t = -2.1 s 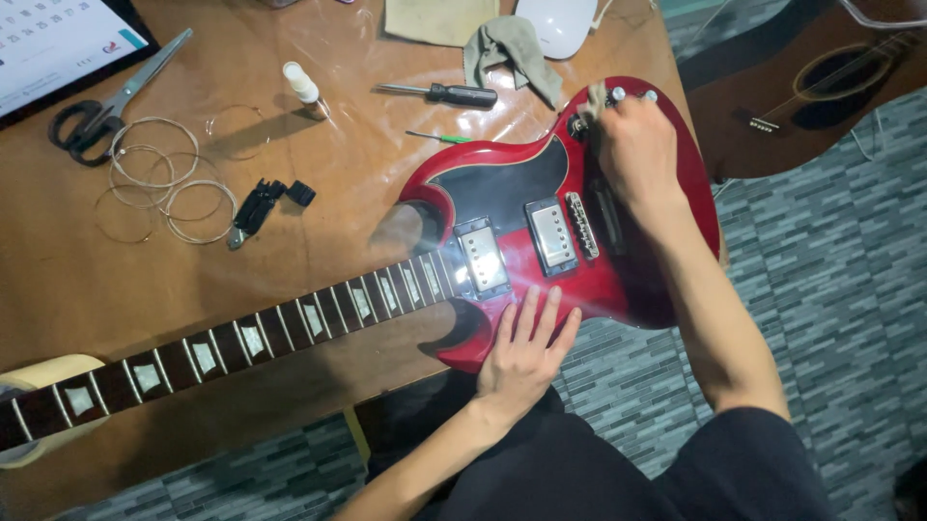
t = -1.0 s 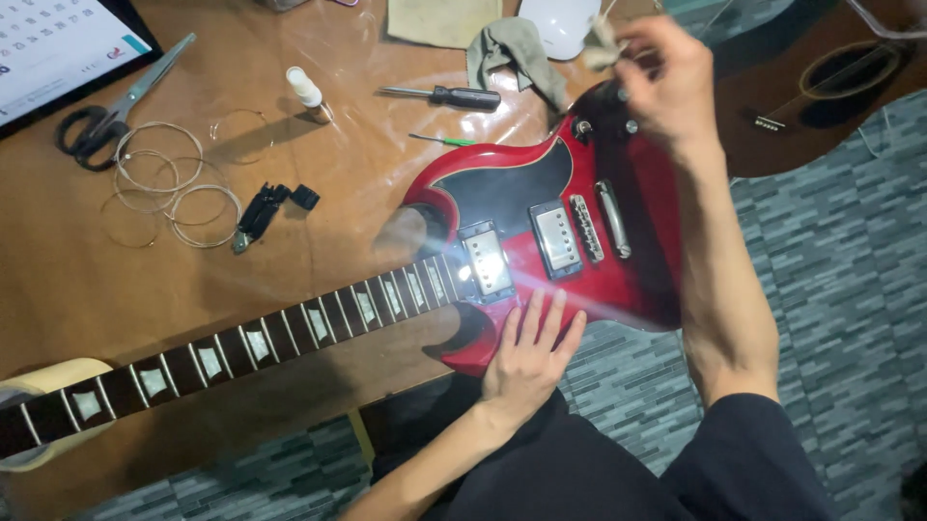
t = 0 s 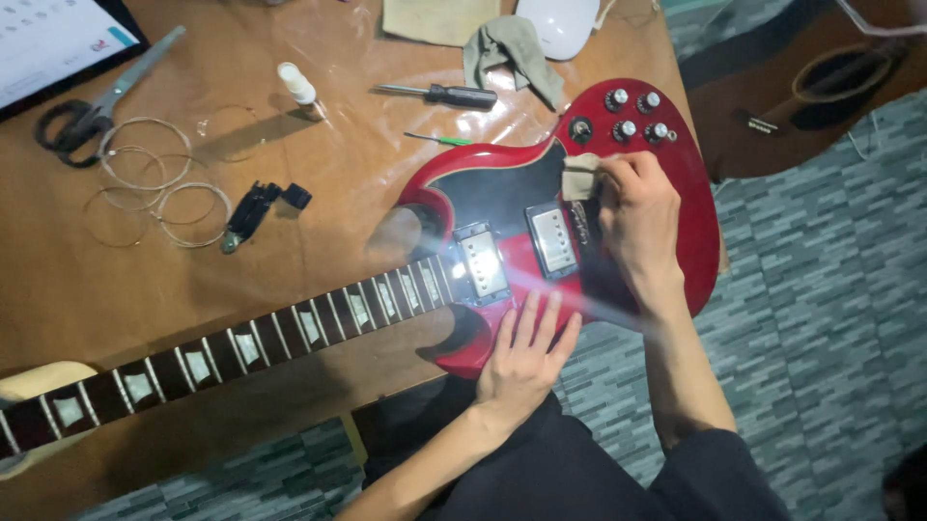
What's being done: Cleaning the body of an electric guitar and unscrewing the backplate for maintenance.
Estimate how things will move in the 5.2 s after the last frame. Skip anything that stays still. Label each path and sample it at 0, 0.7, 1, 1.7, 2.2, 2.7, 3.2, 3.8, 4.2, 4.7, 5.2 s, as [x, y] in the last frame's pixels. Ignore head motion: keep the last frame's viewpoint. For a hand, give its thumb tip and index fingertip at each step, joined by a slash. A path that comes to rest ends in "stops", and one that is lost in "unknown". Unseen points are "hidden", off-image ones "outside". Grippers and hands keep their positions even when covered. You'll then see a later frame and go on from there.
small beige polishing cloth: [581, 178] [527, 108] [563, 81] [551, 127] [577, 173] [579, 153] [576, 155] [557, 161] [575, 142] [578, 139] [583, 184]
right hand: [612, 179]/[600, 173] [555, 93]/[547, 96] [592, 94]/[579, 82] [569, 153]/[560, 153] [579, 196]/[569, 186] [589, 179]/[576, 173] [584, 174]/[568, 173] [583, 177]/[584, 170] [588, 167]/[580, 174] [583, 184]/[575, 177] [615, 178]/[604, 179]

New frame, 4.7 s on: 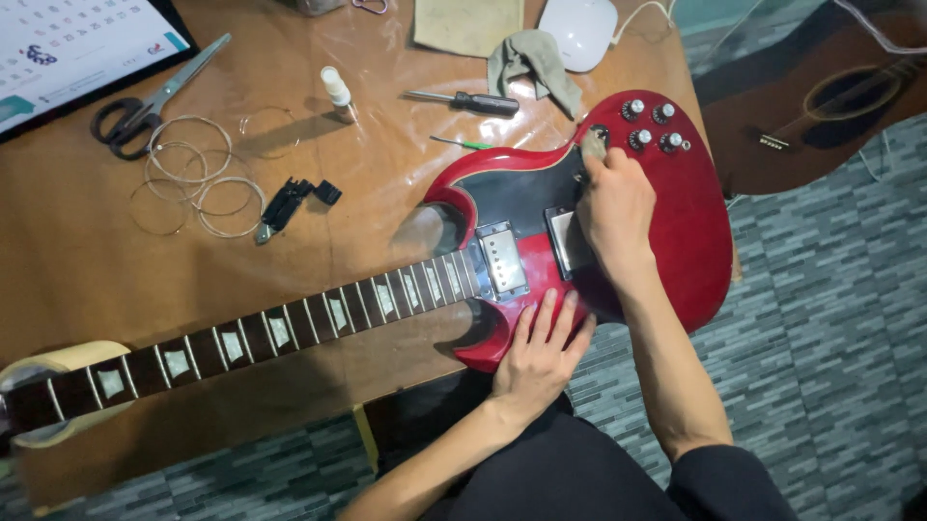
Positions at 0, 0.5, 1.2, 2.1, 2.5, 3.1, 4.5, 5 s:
small beige polishing cloth: [592, 146] [597, 189] [579, 135] [577, 129] [595, 165] [614, 135] [553, 148] [501, 153]
left hand: [580, 337]/[592, 317] [580, 335]/[590, 315] [576, 339]/[590, 318] [576, 337]/[588, 314] [576, 336]/[592, 315] [573, 336]/[593, 316] [578, 339]/[593, 320] [573, 340]/[575, 337]
right hand: [597, 190]/[589, 182] [628, 183]/[617, 185] [582, 160]/[573, 157] [581, 156]/[578, 157] [605, 172]/[612, 179] [627, 144]/[622, 135] [555, 166]/[551, 164] [504, 186]/[497, 183]

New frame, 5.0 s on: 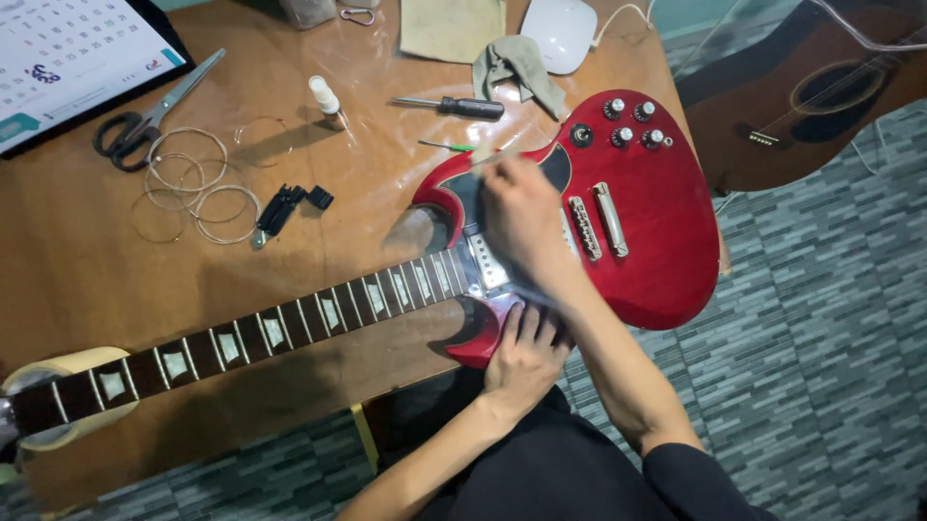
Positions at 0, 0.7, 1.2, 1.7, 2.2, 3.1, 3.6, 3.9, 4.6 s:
small beige polishing cloth: [488, 156] [540, 290] [458, 349] [509, 324] [680, 170] [614, 232] [509, 253] [491, 295] hidden
left hand: [562, 336]/[565, 334] [475, 349]/[494, 338] [424, 333]/[463, 314] [455, 327]/[464, 312] [572, 348]/[591, 321] [463, 365]/[462, 378] [419, 378]/[426, 380] [403, 357]/[374, 338] [172, 398]/[168, 411]
right hand: [492, 188]/[486, 185] [548, 318]/[531, 297] [455, 397]/[452, 334] [501, 358]/[543, 306] [672, 197]/[712, 164] [617, 266]/[602, 230] [501, 275]/[503, 231] [476, 318]/[452, 291] [652, 249]/[648, 235]

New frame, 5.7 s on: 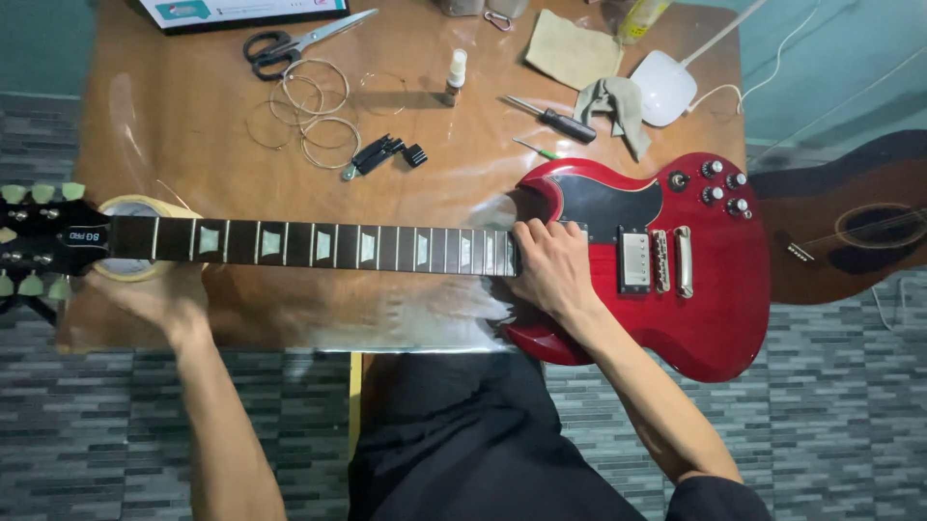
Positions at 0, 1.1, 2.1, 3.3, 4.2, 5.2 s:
roll of masking tape: [145, 237] [171, 229] [154, 243] stops
left hand: [83, 262]/[109, 213] [236, 242]/[119, 258] [77, 238]/[77, 226] [364, 243]/[367, 244] [447, 252]/[422, 217] [432, 301]/[430, 294]
right hand: [507, 272]/[523, 236] [490, 273]/[522, 212] [504, 285]/[496, 280] [496, 283]/[487, 246] [542, 225]/[532, 223] [554, 231]/[550, 222]

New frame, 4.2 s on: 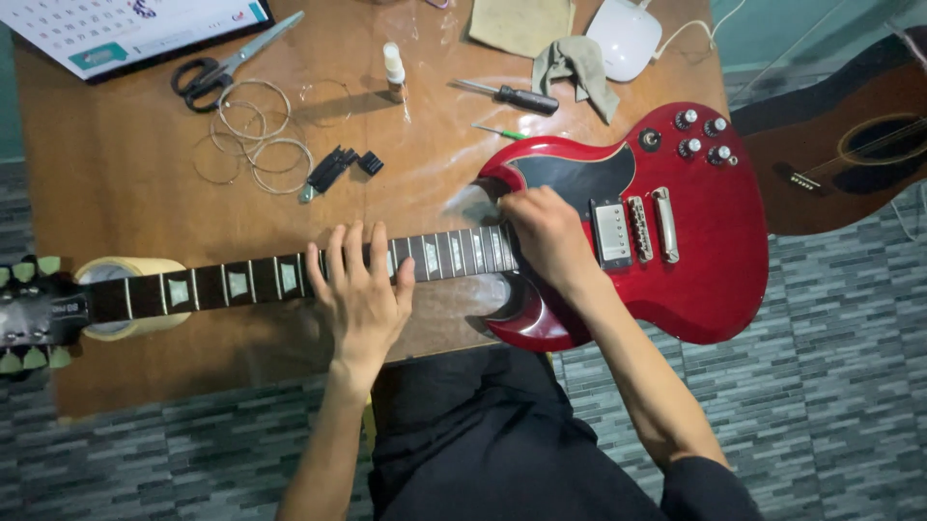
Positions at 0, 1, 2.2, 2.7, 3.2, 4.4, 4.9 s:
red electric guitar: [543, 243] [543, 243] [543, 243] [543, 243] [545, 242] [584, 232] [621, 289]
small beige polishing cloth: hidden [487, 223] [530, 191] [405, 174] stops
left hand: [411, 259]/[379, 226] [409, 308]/[407, 301] [526, 276]/[528, 254] [233, 315]/[262, 321] [196, 287]/[220, 287] [200, 296]/[229, 291] [31, 412]/[85, 398]
right hand: [509, 210]/[497, 210] [516, 218]/[509, 210] [550, 178]/[553, 162] [784, 267]/[762, 279] [755, 218]/[751, 232] [788, 201]/[782, 227] [886, 259]/[867, 251]

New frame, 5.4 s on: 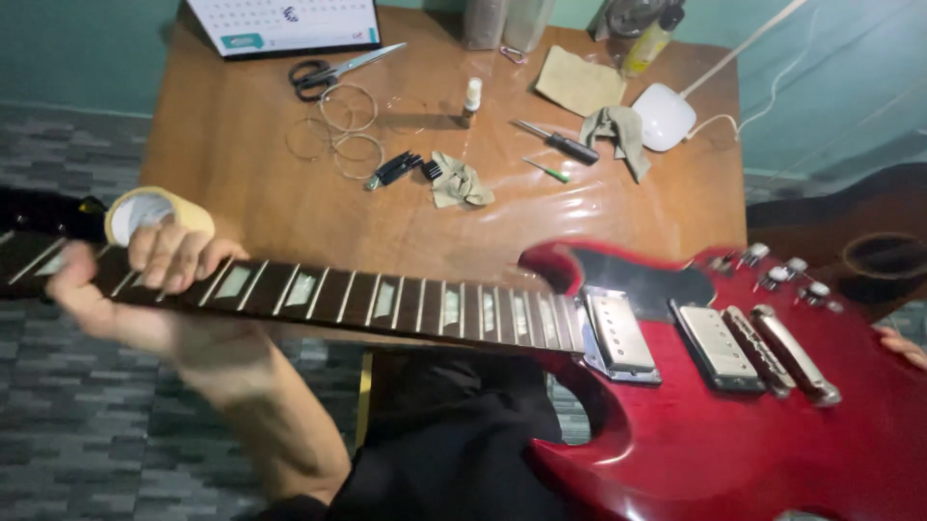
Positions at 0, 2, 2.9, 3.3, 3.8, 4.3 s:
red electric guitar: [620, 333] [568, 253] [529, 260] [534, 257] [534, 246] [534, 246]
larger grey-green cloth: [616, 136] [616, 136] [616, 136] [616, 136] [604, 128] [566, 293]
left hand: [76, 255]/[143, 275] [298, 210]/[293, 213] [280, 209]/[281, 216] [281, 214]/[291, 212] [340, 289]/[322, 289] [558, 281]/[560, 270]
right hand: outside/[914, 337] [739, 245]/[727, 235] [717, 242]/[741, 276] [660, 169]/[668, 141] [620, 101]/[625, 115] [603, 285]/[611, 282]

